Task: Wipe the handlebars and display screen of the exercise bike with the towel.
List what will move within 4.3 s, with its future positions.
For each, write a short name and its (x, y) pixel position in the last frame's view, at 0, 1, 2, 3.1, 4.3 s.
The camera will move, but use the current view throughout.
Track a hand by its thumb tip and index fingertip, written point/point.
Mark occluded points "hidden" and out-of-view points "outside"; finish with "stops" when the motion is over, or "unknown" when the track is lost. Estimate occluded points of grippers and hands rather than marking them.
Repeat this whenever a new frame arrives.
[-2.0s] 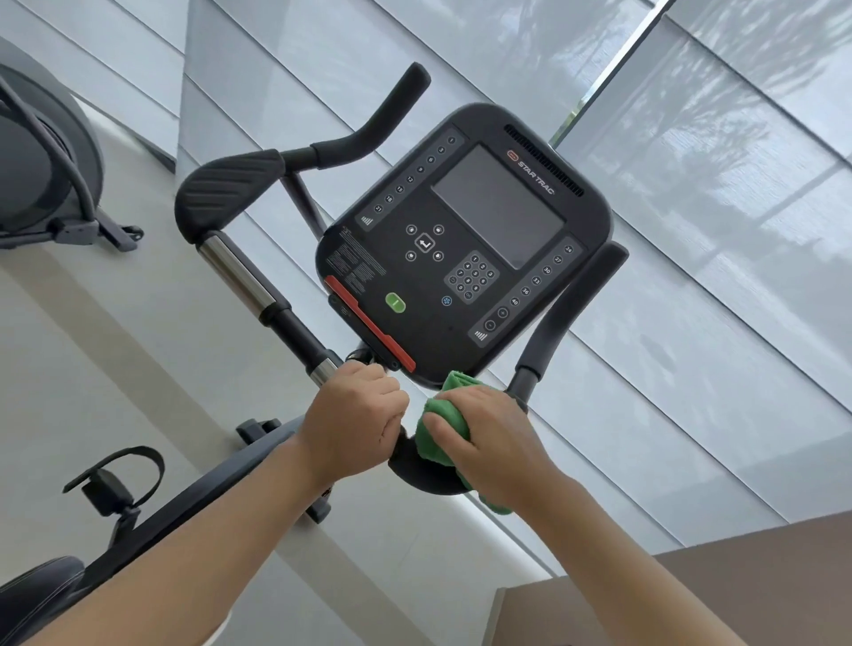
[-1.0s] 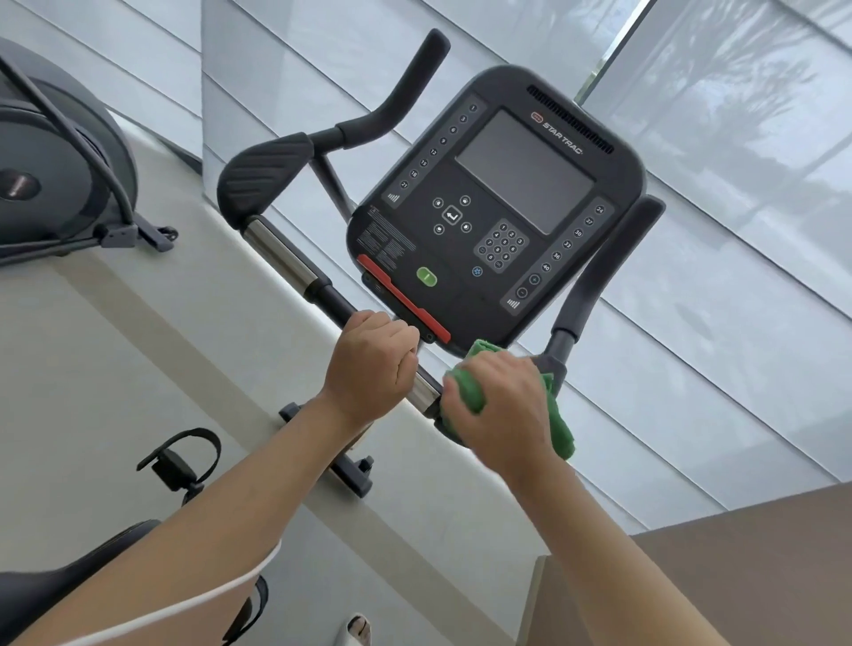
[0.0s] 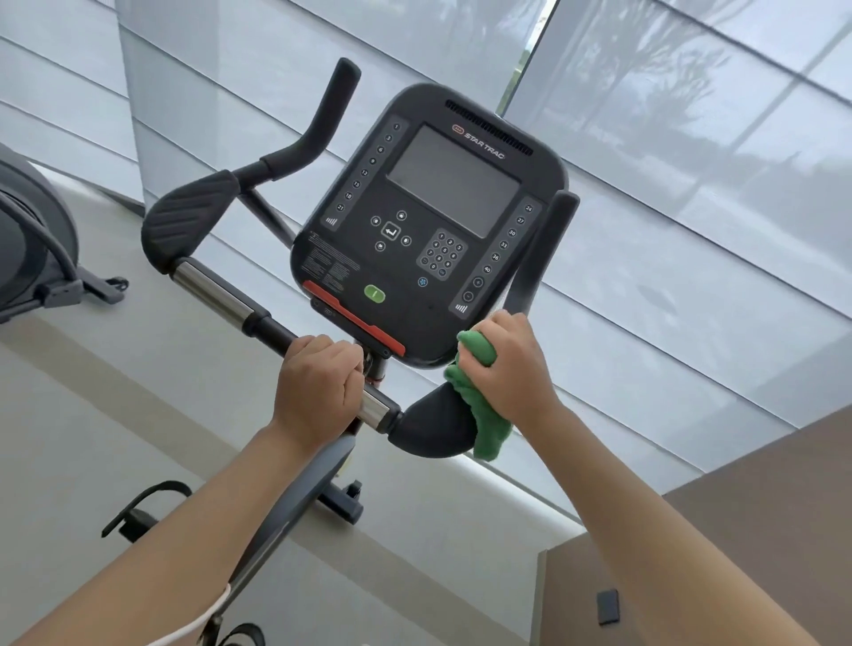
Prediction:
green towel: (479, 392) (586, 280) (516, 305) (501, 392) outside
left hand: (346, 354)/(346, 379) (510, 321)/(525, 320) (504, 346)/(512, 355) (452, 386)/(465, 378) outside
right hand: (464, 344)/(471, 351) (599, 231)/(602, 224) (532, 272)/(541, 264) (509, 385)/(515, 383) outside

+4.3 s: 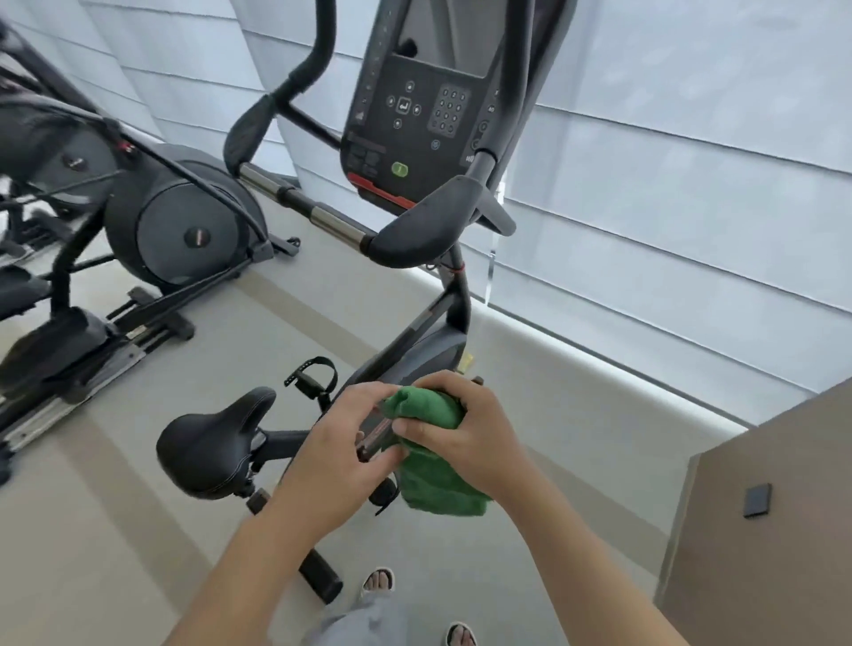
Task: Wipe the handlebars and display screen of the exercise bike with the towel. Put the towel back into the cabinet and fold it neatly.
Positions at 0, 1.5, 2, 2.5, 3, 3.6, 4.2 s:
green towel: (431, 456) outside hidden outside outside hidden hidden
right hand: (393, 422)/(407, 395) outside unknown

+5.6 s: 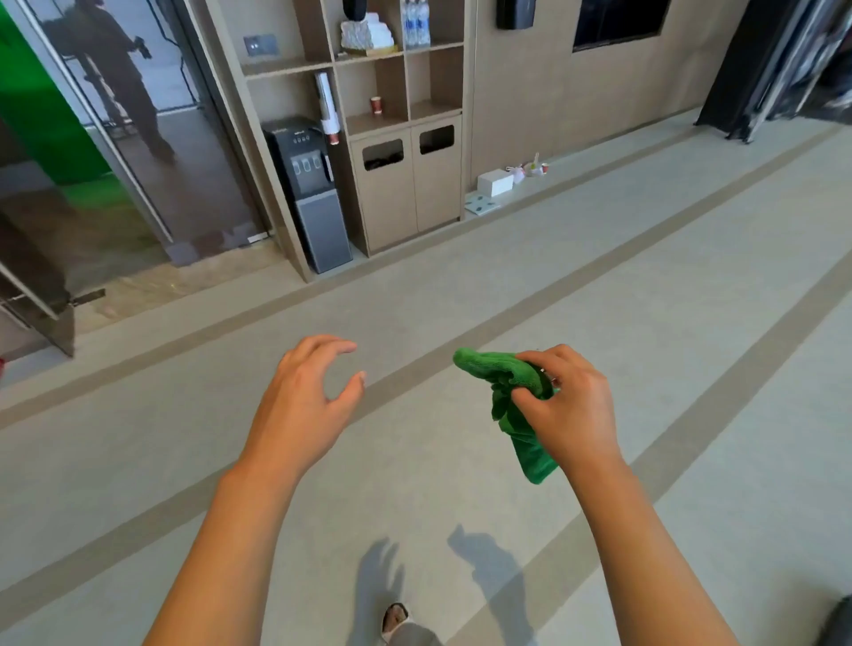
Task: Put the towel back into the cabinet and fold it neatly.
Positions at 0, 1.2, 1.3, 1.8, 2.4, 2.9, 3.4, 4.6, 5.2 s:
green towel: (511, 402) (394, 222) (413, 206) (449, 178) (420, 153) (379, 132) (373, 120) (337, 84) (302, 77)
left hand: (357, 377)/(355, 354) (299, 219)/(295, 207) (321, 201)/(317, 190) (375, 166)/(374, 158) (353, 146)/(352, 140) (320, 131)/(319, 125) (320, 119)/(318, 114) (323, 81)/(324, 77) (292, 66)/(292, 64)
right hand: (522, 391)/(509, 366) (399, 213)/(391, 199) (418, 200)/(410, 185) (453, 174)/(449, 160) (424, 150)/(418, 138) (383, 128)/(377, 117) (375, 116)/(370, 107) (342, 83)/(336, 73) (312, 80)/(305, 73)

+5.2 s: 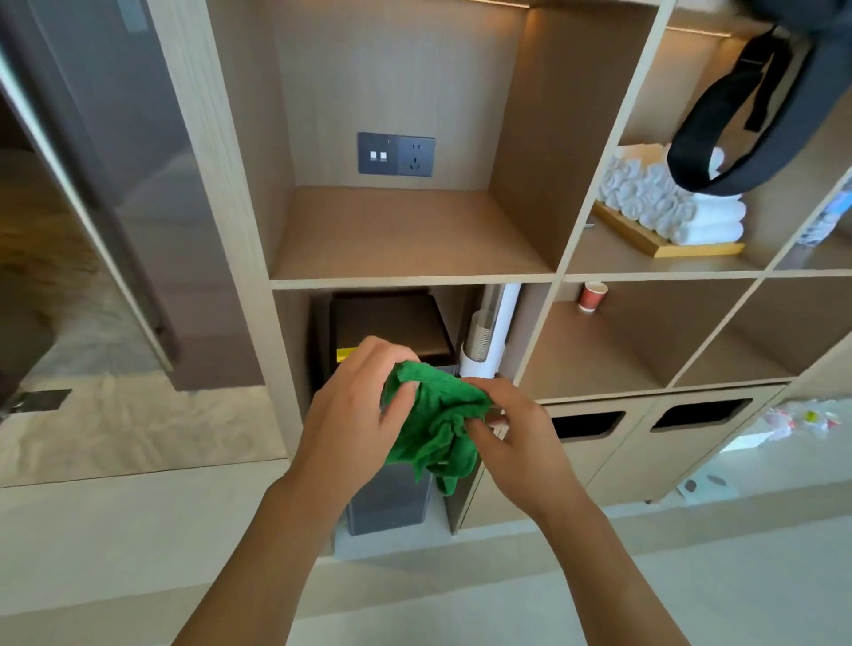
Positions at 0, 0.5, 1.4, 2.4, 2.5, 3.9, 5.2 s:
green towel: (434, 421) (444, 305) (434, 253) (419, 243) (411, 245) (420, 260) (434, 216)
left hand: (408, 380)/(413, 367) (420, 257)/(423, 249) (372, 230)/(374, 204) (369, 267)/(372, 264) (361, 263)/(355, 265) (382, 236)/(381, 231) (426, 189)/(415, 200)
right hand: (472, 417)/(454, 386) (465, 318)/(461, 294) (448, 231)/(445, 214) (454, 167)/(447, 163) (441, 179)/(434, 175) (450, 235)/(448, 225) (460, 156)/(456, 149)

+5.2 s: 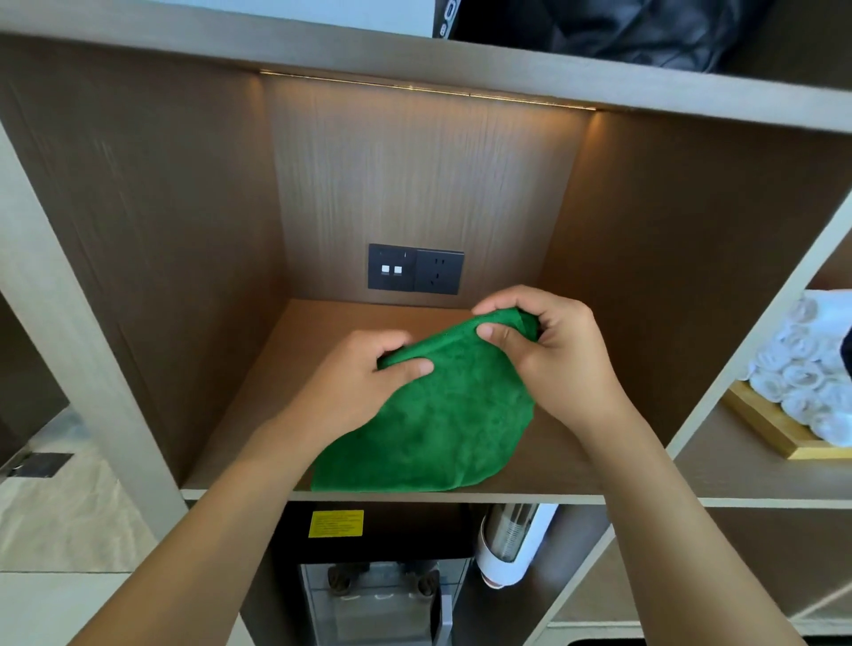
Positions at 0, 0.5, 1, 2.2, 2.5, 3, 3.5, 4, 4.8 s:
green towel: (437, 414) (424, 403) (412, 444) (420, 437) (414, 428) (404, 455) (376, 458) (398, 488) (406, 449)
left hand: (431, 364)/(410, 383) (360, 370)/(363, 379) (357, 405)/(354, 373) (316, 401)/(353, 377) (322, 357)/(344, 353) (224, 367)/(258, 349) (246, 388)/(272, 381) (293, 345)/(309, 346) (392, 431)/(381, 391)
right hand: (485, 325)/(479, 317) (515, 332)/(514, 323) (484, 395)/(486, 367) (511, 381)/(487, 369) (510, 361)/(504, 366) (550, 381)/(536, 397) (478, 372)/(475, 382) (498, 354)/(490, 345) (429, 429)/(438, 386)

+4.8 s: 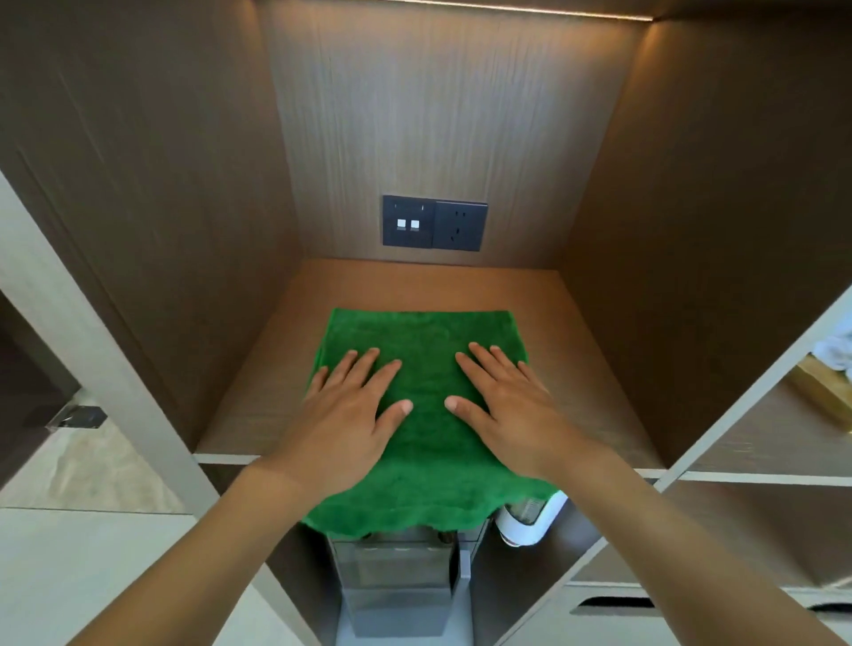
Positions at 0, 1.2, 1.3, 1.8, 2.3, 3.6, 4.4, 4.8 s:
green towel: (423, 416) (437, 383) (438, 374) (440, 363) (438, 365) (434, 378) stops
left hand: (408, 398)/(397, 355) (423, 349)/(413, 316) (424, 340)/(413, 308) (434, 423)/(432, 407) (359, 400)/(374, 398) (328, 473)/(338, 469) (332, 475)/(341, 467) (429, 384)/(420, 331)
right hand: (448, 396)/(458, 349) (462, 348)/(470, 311) (462, 339)/(470, 305) (445, 432)/(447, 414) (517, 413)/(508, 407) (559, 468)/(533, 459) (601, 471)/(563, 473) (438, 392)/(454, 342)

